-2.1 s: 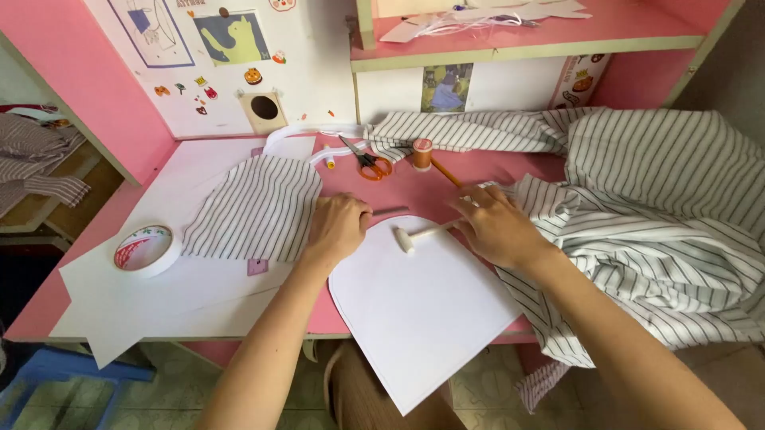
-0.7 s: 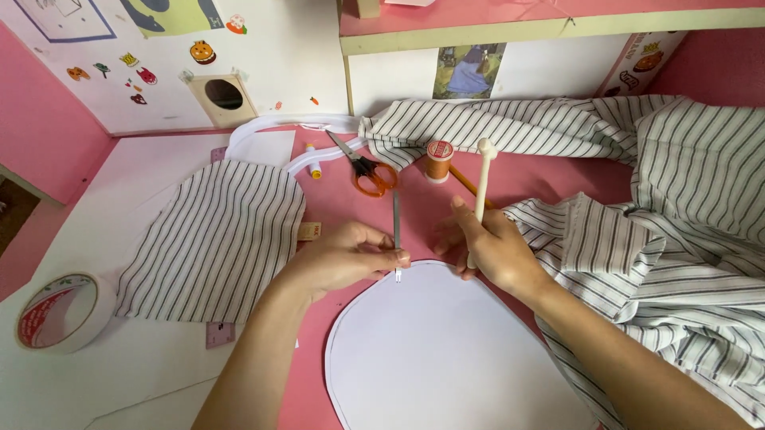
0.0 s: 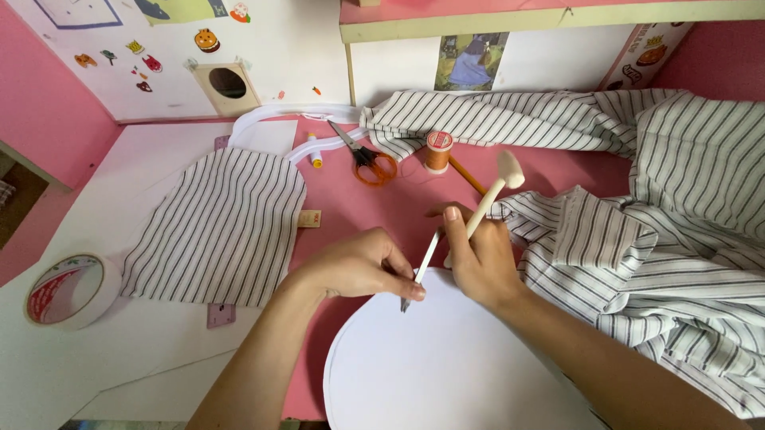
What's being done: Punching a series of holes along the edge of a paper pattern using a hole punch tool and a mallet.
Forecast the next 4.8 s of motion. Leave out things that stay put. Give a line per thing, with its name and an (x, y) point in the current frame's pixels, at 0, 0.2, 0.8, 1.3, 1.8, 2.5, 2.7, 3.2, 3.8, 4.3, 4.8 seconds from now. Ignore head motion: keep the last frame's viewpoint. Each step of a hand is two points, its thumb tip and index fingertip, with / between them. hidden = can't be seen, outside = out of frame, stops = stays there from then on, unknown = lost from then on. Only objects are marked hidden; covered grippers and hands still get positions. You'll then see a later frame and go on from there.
small wooden mallet: (488, 202) (455, 187) (489, 167) (499, 164) (483, 171) (461, 178) (461, 180) (452, 189) (451, 189) (448, 192) (455, 200)
flat metal hole punch: (422, 270) (404, 219) (384, 197) (388, 197) (387, 190) (403, 201) (404, 203) (410, 210) (415, 216) (415, 221) (415, 232)
white arched paper pattern: (448, 376) (422, 341) (434, 324) (438, 322) (439, 327) (454, 338) (456, 340) (462, 343) (461, 343) (466, 346) (454, 374)
left hand: (417, 296)/(410, 295) (407, 245)/(402, 251) (404, 225)/(407, 222) (405, 227)/(411, 221) (407, 213)/(416, 207) (419, 220)/(419, 222) (419, 221)/(418, 226) (424, 225)/(414, 242) (426, 228)/(417, 243) (425, 227)/(411, 247) (427, 248)/(434, 245)
right hand: (450, 204)/(448, 252) (426, 199)/(425, 238) (452, 183)/(440, 220) (458, 214)/(455, 228) (447, 213)/(456, 239) (437, 215)/(450, 241) (440, 218)/(455, 244) (428, 249)/(427, 240) (432, 250)/(429, 239) stops

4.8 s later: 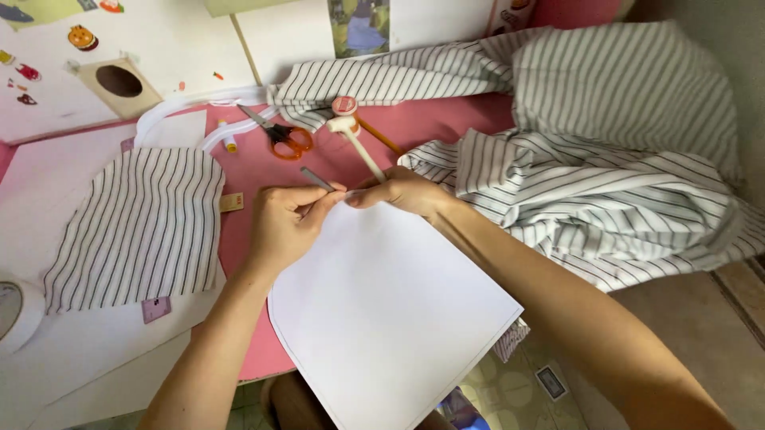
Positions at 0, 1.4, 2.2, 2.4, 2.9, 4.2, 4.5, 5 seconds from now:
small wooden mallet: (360, 148) (505, 276) (372, 176) (370, 167) (362, 113) stops
flat metal hole punch: (323, 183) (457, 327) (336, 202) (336, 186) (327, 166) (339, 172) stops
white arched paper pattern: (385, 306) outside (375, 342) (372, 324) (368, 305) stops
left hand: (337, 195)/(343, 192) (457, 342)/(454, 359) (351, 221)/(350, 230) (350, 208)/(350, 202) (342, 183)/(344, 187) (337, 189)/(337, 201) stops
right hand: (350, 201)/(350, 192) (461, 347)/(449, 335) (352, 210)/(370, 232) (370, 190)/(384, 213) (374, 137)/(362, 147) (370, 142)/(354, 147) stops

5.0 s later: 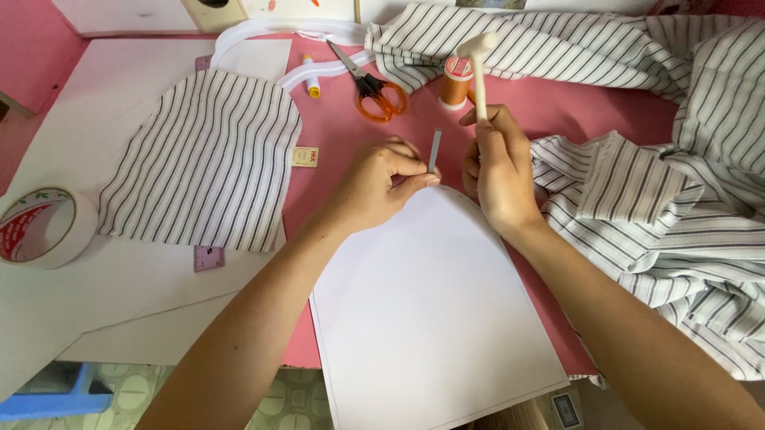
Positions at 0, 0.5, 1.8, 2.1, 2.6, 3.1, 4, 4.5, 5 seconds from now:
small wooden mallet: (480, 86) (489, 128) (493, 103) (534, 94) (554, 91) (526, 80) (487, 119) (497, 92) (510, 99)
flat metal hole punch: (434, 156) (432, 161) (430, 146) (423, 139) (435, 151) (430, 156) (432, 155) (425, 148) (425, 140)
left hand: (435, 178)/(424, 190) (431, 183)/(434, 178) (427, 176)/(430, 181) (430, 167)/(431, 173) (430, 175)/(434, 181) (428, 181)/(433, 179) stops
right hand: (484, 124)/(463, 128) (544, 94)/(571, 166) (501, 113)/(490, 179) (524, 119)/(511, 173) (524, 132)/(522, 169) (523, 115)/(518, 163) (538, 86)/(563, 151) (499, 110)/(503, 161) (515, 115)/(509, 172)

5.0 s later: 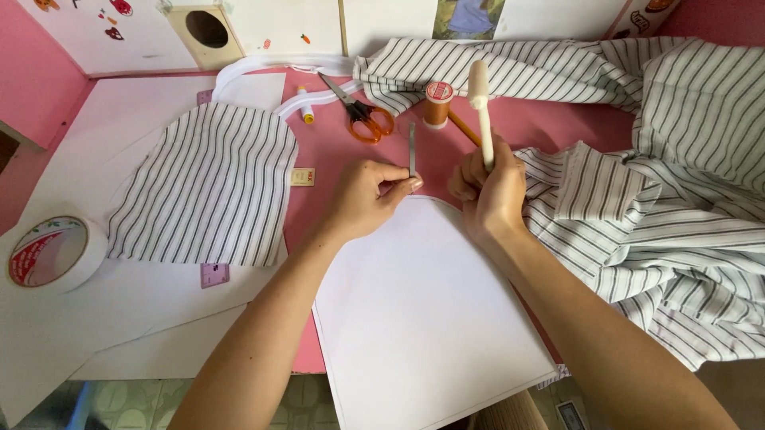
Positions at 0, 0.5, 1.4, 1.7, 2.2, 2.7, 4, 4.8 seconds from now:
small wooden mallet: (484, 117) (483, 114) (454, 116) (462, 129) (497, 125) (488, 124) (567, 68) (467, 115)
right hand: (490, 131)/(489, 181) (489, 130)/(487, 178) (498, 95)/(521, 153) (506, 103)/(523, 163) (480, 142)/(491, 183) (482, 146)/(488, 187) (533, 85)/(545, 148) (468, 141)/(472, 173)

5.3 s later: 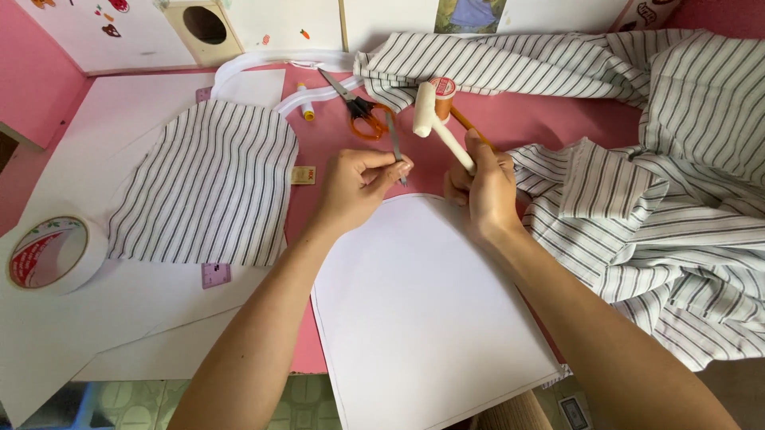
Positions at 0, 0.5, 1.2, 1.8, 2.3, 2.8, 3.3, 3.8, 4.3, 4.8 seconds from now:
small wooden mallet: (445, 134) (452, 127) (491, 96) (477, 108) (429, 138) (439, 128) (442, 122) (451, 128) (414, 153) (420, 148)
flat metal hole punch: (396, 147) (415, 164) (412, 167) (410, 165) (412, 162) (413, 166) (410, 166) (412, 164) (399, 157) (404, 162)
left hand: (406, 166)/(412, 167) (418, 179)/(408, 198) (415, 184)/(417, 188) (411, 187)/(415, 187) (413, 177)/(410, 192) (414, 183)/(413, 195) (411, 185)/(416, 191) (411, 185)/(418, 186) (402, 174)/(408, 183) (403, 176)/(408, 189)
right hand: (470, 132)/(472, 181) (471, 132)/(473, 180) (506, 104)/(507, 160) (491, 119)/(504, 163) (448, 135)/(466, 182) (455, 137)/(475, 176) (457, 129)/(478, 173) (482, 119)/(493, 169) (445, 137)/(455, 185) (448, 135)/(456, 183)

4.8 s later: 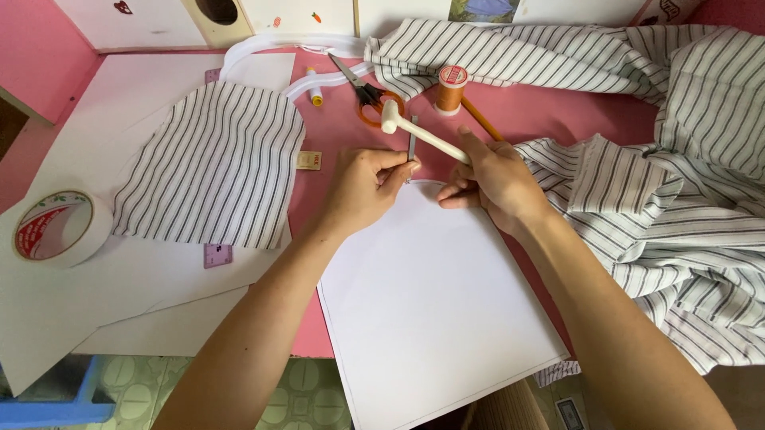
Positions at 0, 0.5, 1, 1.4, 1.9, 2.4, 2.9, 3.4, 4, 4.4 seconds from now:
small wooden mallet: (428, 136) (451, 110) (477, 100) (497, 88) (460, 101) (440, 134) (465, 114) (459, 111) stops
flat metal hole punch: (411, 149) (412, 152) (410, 153) (408, 154) (418, 149) (424, 141) (417, 128) (424, 137) (430, 140) (433, 144)
left hand: (410, 164)/(415, 177) (408, 168)/(411, 181) (407, 169)/(412, 177) (409, 171)/(412, 182) (423, 166)/(418, 185) (432, 155)/(421, 181) (430, 143)/(438, 153) (433, 152)/(438, 154) (435, 151)/(430, 166) (437, 154)/(431, 169)
right hand: (457, 124)/(463, 173) (473, 112)/(483, 164) (517, 95)/(510, 161) (511, 96)/(514, 149) (488, 103)/(495, 161) (431, 201)/(484, 189) (438, 191)/(498, 182) (437, 183)/(496, 176) stops

